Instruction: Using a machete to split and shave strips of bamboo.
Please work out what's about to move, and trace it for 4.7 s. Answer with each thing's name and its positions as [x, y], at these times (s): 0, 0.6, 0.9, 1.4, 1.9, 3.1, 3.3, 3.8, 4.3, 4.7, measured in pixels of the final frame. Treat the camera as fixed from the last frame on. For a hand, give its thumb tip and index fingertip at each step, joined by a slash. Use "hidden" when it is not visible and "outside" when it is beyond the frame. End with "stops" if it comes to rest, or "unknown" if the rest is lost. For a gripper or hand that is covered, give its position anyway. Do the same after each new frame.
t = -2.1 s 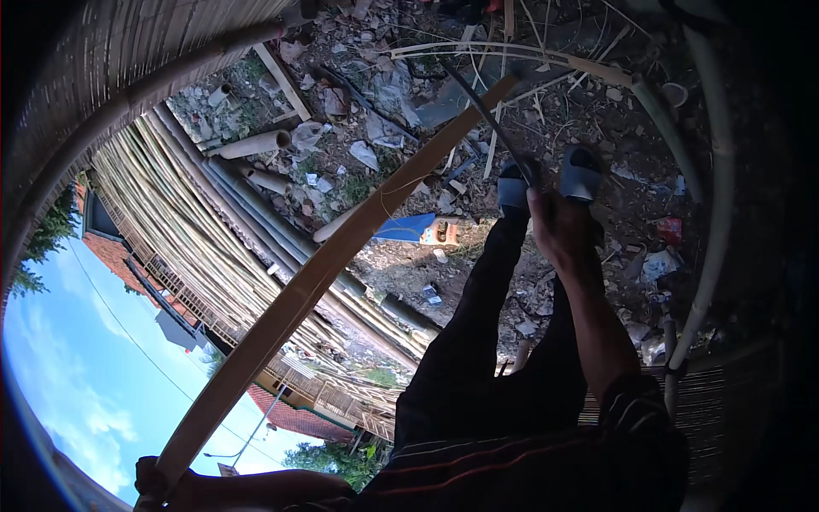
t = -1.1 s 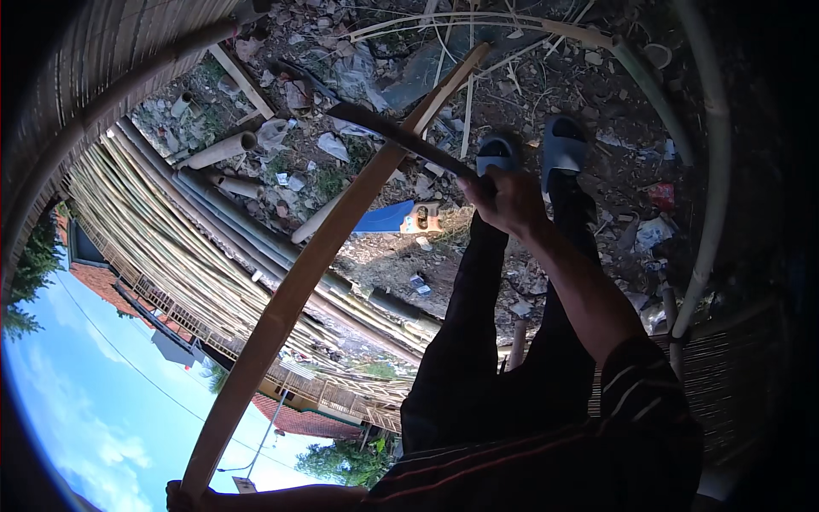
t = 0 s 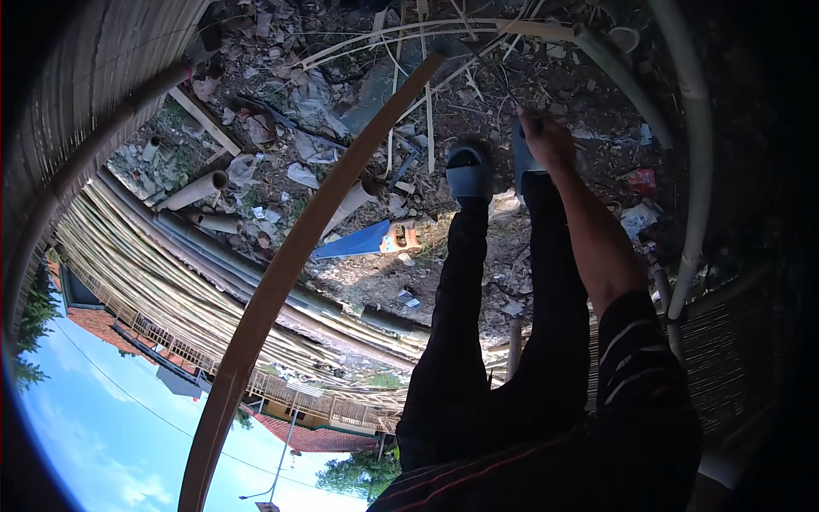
machete with black handle: [504, 87] [291, 351] [297, 268] [397, 147] [504, 85] [301, 370] [372, 182] [460, 81] [563, 167] [747, 423]
long bamboo slat: [307, 230] [276, 334] [284, 325] [308, 281] [295, 270] [277, 314] [296, 293] [316, 253] [287, 361] [322, 277]
left hand: outside outside outside outside outside outside outside outside outside [241, 478]/[247, 468]
right hand: [522, 108]/[532, 119] [390, 407]/[437, 378] [363, 322]/[403, 337] [445, 187]/[480, 212] [516, 102]/[541, 131] [366, 366]/[405, 332] [424, 226]/[463, 229] [491, 105]/[516, 127] [547, 206]/[558, 221] [603, 486]/[618, 406]

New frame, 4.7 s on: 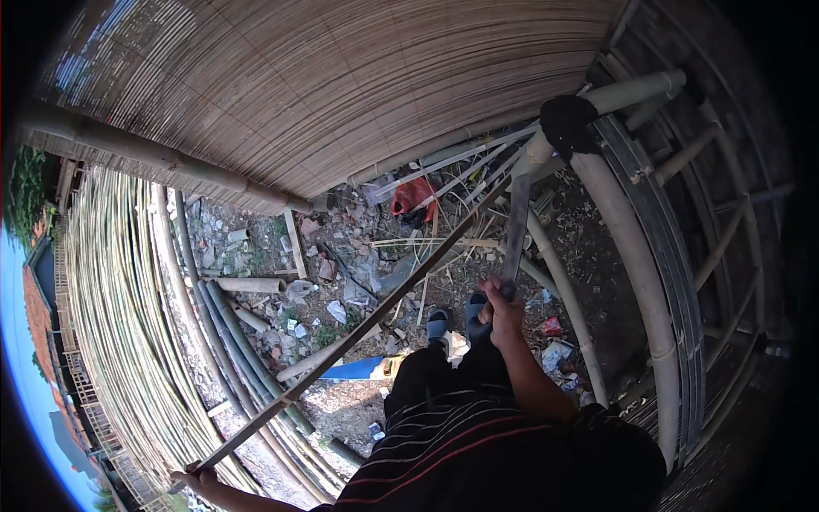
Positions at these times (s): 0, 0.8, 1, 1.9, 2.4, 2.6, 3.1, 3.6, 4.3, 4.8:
machete with black handle: [513, 250] [550, 141] [548, 130] [530, 206] [558, 287] [516, 288] [404, 286] [404, 278] [382, 280] [436, 266]
long bamboo slat: [352, 339] [445, 215] [441, 232] [334, 257] [365, 269] [367, 268] [378, 277] [378, 283] [351, 296] [355, 300]
left hand: [168, 474]/[184, 468] [339, 405]/[339, 404] [343, 395]/[334, 393] [365, 251]/[381, 269] [390, 249]/[401, 256] [378, 256]/[379, 244] [307, 320]/[346, 300] [323, 299]/[322, 321] [270, 322]/[288, 328] [263, 319]/[279, 328]
right hand: [488, 285]/[485, 280] [481, 191]/[492, 177] [464, 210]/[484, 191] [511, 334]/[521, 308] [545, 345]/[551, 349] [511, 338]/[520, 341] [430, 320]/[442, 317] [426, 310]/[433, 310] [417, 306]/[423, 298] [451, 291]/[456, 291]

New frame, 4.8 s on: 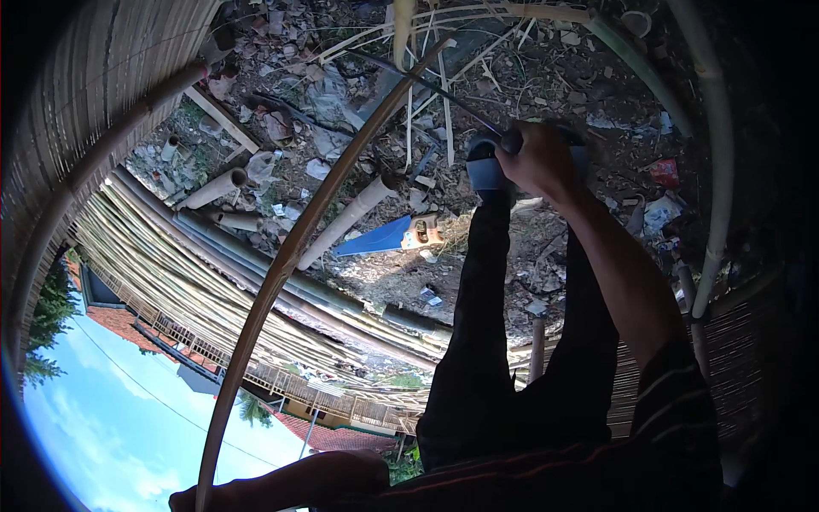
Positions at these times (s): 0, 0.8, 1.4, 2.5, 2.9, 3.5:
machete with black handle: [443, 93] [485, 66] [270, 352] [303, 234] [422, 82] [500, 156]
long bamboo slat: [294, 243] [264, 228] [216, 339] [265, 261] [263, 227] [271, 317]
right hand: [496, 152]/[507, 148] [512, 102]/[523, 99] [403, 384]/[424, 378] [412, 252]/[429, 244] [464, 116]/[473, 112] [516, 230]/[535, 232]

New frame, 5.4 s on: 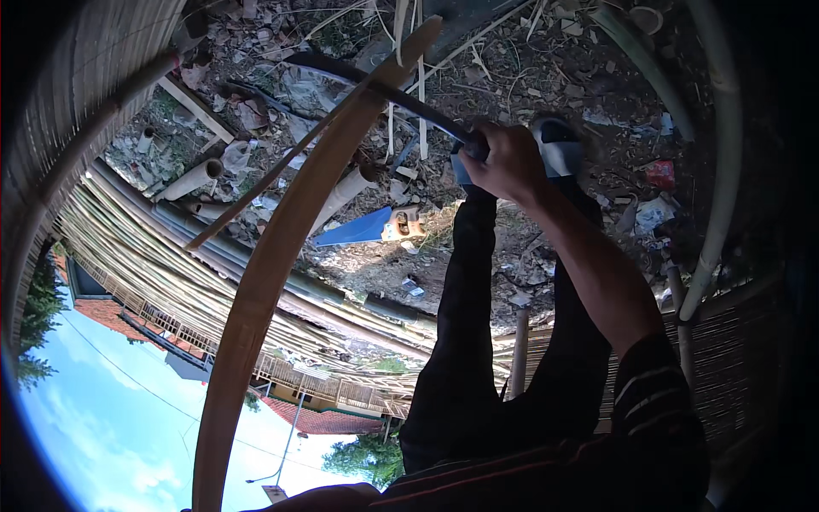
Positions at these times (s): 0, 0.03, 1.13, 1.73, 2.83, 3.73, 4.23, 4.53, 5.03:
machete with black handle: [399, 99] [377, 123] [490, 45] [281, 347] [304, 330] [404, 79] [454, 40] [471, 34] [453, 33]
long bamboo slat: [284, 237] [281, 238] [289, 190] [309, 276] [299, 284] [276, 191] [277, 193] [275, 186] [281, 188]
right hand: [466, 147]/[478, 141] [467, 145]/[479, 139] [515, 82]/[523, 81] [401, 357]/[404, 348] [439, 272]/[445, 255] [478, 105]/[487, 101] [476, 88]/[486, 86] [494, 82]/[503, 81] [475, 73]/[480, 72]

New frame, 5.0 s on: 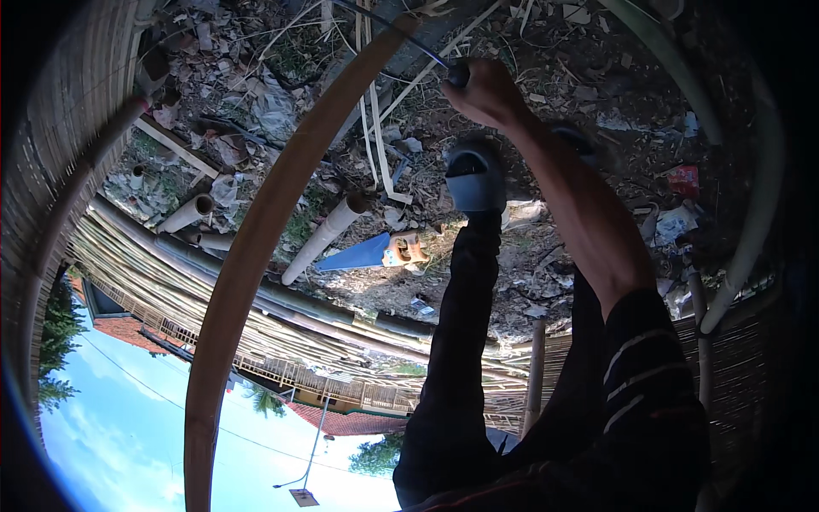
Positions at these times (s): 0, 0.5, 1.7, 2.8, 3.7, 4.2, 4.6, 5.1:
machete with black handle: [409, 38] [516, 40] [287, 467] [431, 55] [565, 211] [247, 453] [309, 174] [461, 41]
long bamboo slat: [256, 238] [247, 255] [265, 347] [270, 265] [200, 360] [214, 432] [252, 321] [273, 262]
right hand: [442, 84]/[449, 81] [548, 86]/[554, 85] [402, 454]/[408, 438] [510, 103]/[524, 96] [535, 241]/[549, 257] [354, 440]/[362, 436] [401, 251]/[416, 238] [491, 106]/[506, 105]

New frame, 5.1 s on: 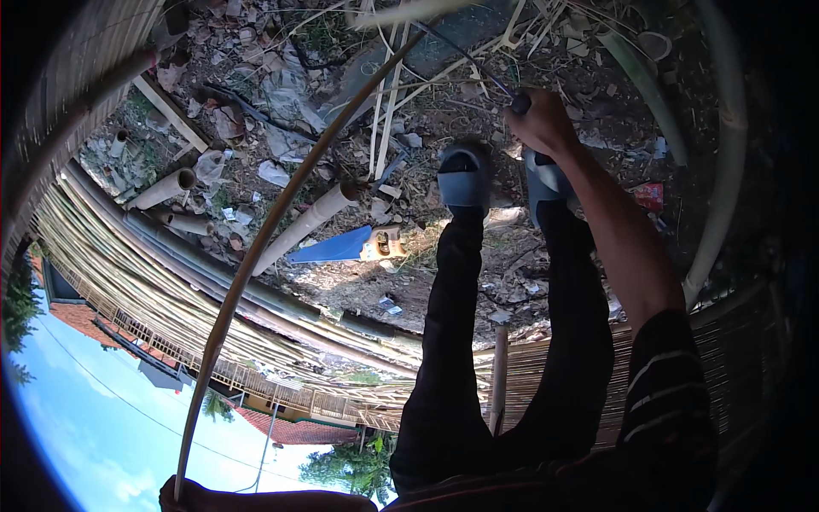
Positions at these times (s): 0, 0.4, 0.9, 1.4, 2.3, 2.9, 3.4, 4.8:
machete with black handle: [476, 64] [458, 68] [555, 281] hidden hidden hidden hidden hidden
long bamboo slat: [258, 246] [250, 245] [204, 418] outside hidden hidden hidden hidden
left hand: outside outside [160, 511]/[159, 498] unknown
right hand: [491, 119]/[503, 120] [506, 116]/[513, 112] [544, 336]/[569, 309] outside outside unknown

